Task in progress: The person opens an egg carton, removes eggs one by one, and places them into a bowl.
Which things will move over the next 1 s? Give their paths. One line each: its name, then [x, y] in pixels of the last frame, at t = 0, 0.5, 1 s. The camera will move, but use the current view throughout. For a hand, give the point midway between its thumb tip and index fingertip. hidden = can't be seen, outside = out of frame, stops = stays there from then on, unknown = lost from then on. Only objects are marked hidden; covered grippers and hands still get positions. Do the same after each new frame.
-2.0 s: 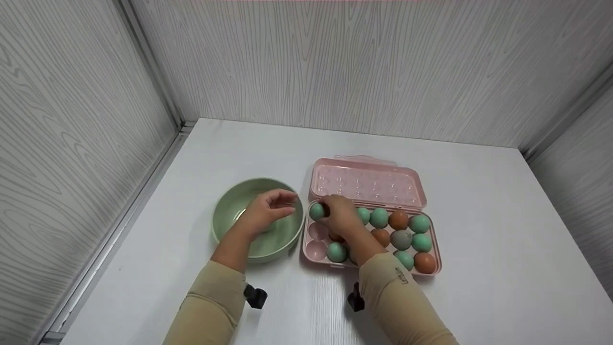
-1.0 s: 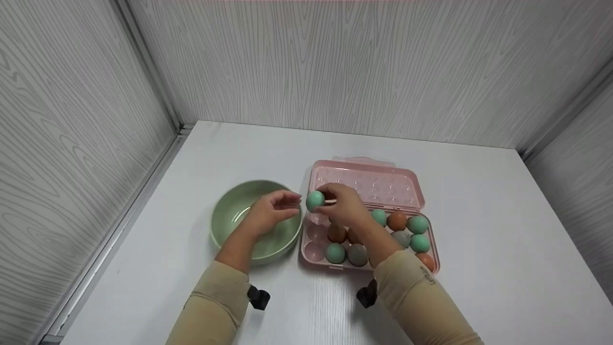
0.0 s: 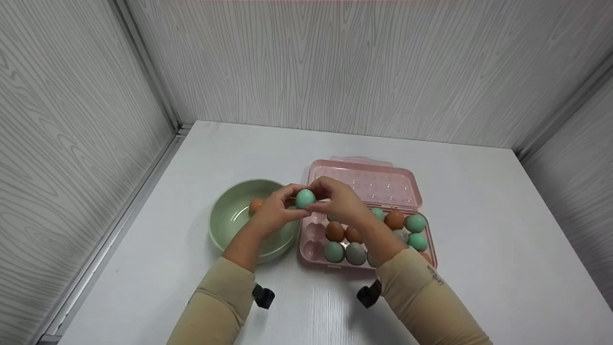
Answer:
green egg: [305, 199] [301, 199] [291, 208]
left hand: [307, 196] [303, 195] [291, 206]
right hand: [303, 194] [308, 191] [315, 189]

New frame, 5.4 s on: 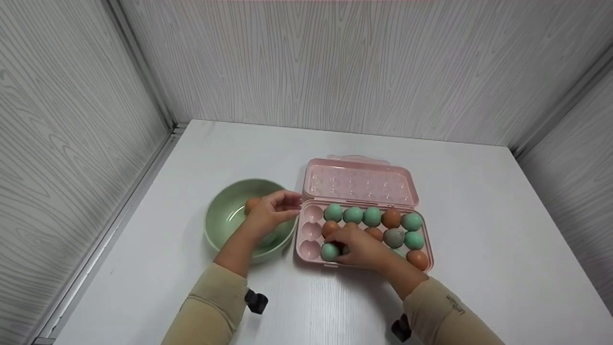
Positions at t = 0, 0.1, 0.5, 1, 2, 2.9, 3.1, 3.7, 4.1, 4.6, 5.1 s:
green egg: [329, 251] [330, 251] [335, 242] [334, 210] [322, 203] [313, 199] [311, 198] [295, 198] [287, 207] [285, 212] [284, 218]
left hand: [297, 201] [298, 201] [297, 200] [307, 202] [319, 200] [315, 196] [313, 195] [294, 194] [287, 203] [284, 210] [283, 214]
right hand: [322, 248] [323, 248] [329, 236] [329, 207] [317, 199] [313, 192] [316, 191] [325, 190] [326, 191] stops

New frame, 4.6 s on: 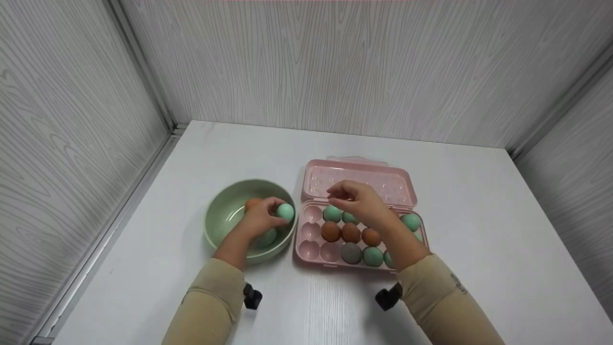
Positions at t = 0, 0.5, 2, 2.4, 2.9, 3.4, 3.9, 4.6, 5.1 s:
green egg: [284, 213] [284, 218] [275, 233] stops
brown egg: [330, 232] [330, 232] [330, 232] [330, 232] [330, 232] [330, 232] [330, 231] [331, 228] [336, 208]
left hand: [284, 210] [283, 214] [274, 211] [279, 201] [290, 194] [294, 193] [294, 194] [295, 196] [299, 197]
right hand: [324, 193] [324, 196] [324, 196] [329, 196] [334, 203] [326, 223] [323, 226] [323, 221] [330, 205]

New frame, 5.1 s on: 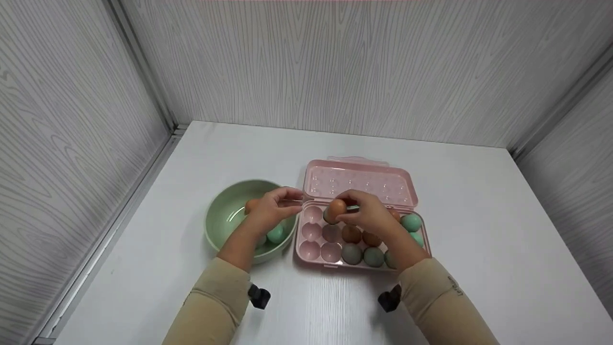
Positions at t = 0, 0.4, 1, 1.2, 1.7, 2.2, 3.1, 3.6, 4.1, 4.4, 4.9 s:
brown egg: [336, 208] [330, 204] [323, 204] [322, 202] [319, 199] [304, 197] [284, 203] [285, 207] [285, 210] [284, 216] [274, 228]
left hand: [300, 198] [311, 200] [320, 201] [320, 200] [320, 197] [303, 195] [282, 200] [285, 204] [283, 206] [282, 209] [280, 204]
right hand: [330, 205] [323, 200] [316, 201] [316, 199] [315, 193] [327, 190] [334, 192] stops

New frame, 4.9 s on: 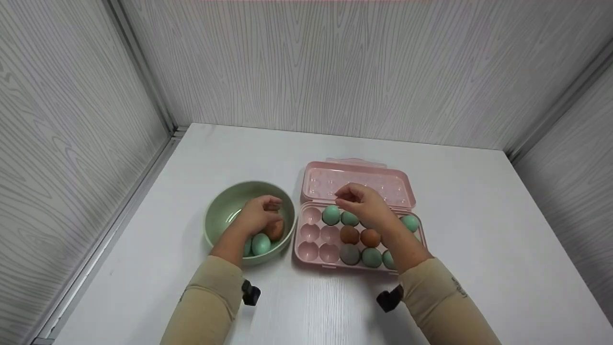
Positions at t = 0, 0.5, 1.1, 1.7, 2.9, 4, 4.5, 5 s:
green egg: [330, 215] [330, 215] [330, 215] [329, 213] [335, 204] [324, 198] [320, 197] [314, 195]
left hand: [278, 205] [282, 193] [291, 193] [293, 196] [294, 196] [317, 198] [320, 194] [315, 192]
right hand: [332, 195] [336, 193] [336, 197] [329, 208] [331, 200] [319, 195] [316, 194] [320, 188]

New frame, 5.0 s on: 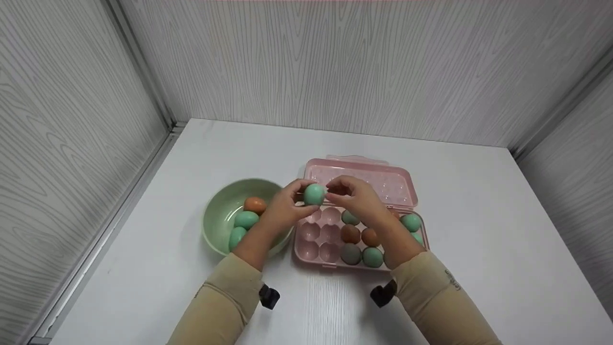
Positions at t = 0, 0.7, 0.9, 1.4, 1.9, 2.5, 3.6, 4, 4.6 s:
green egg: [314, 195] [295, 198] [292, 202] [285, 210] [282, 219] [280, 227] [270, 237] stops
left hand: [315, 191] [294, 195] [291, 200] [285, 208] [284, 216] [282, 224] [268, 215] [274, 203] [285, 201]
right hand: [321, 187] [327, 187] [329, 187] [328, 189] [327, 189] [326, 192] [329, 192] [339, 192] [352, 207]

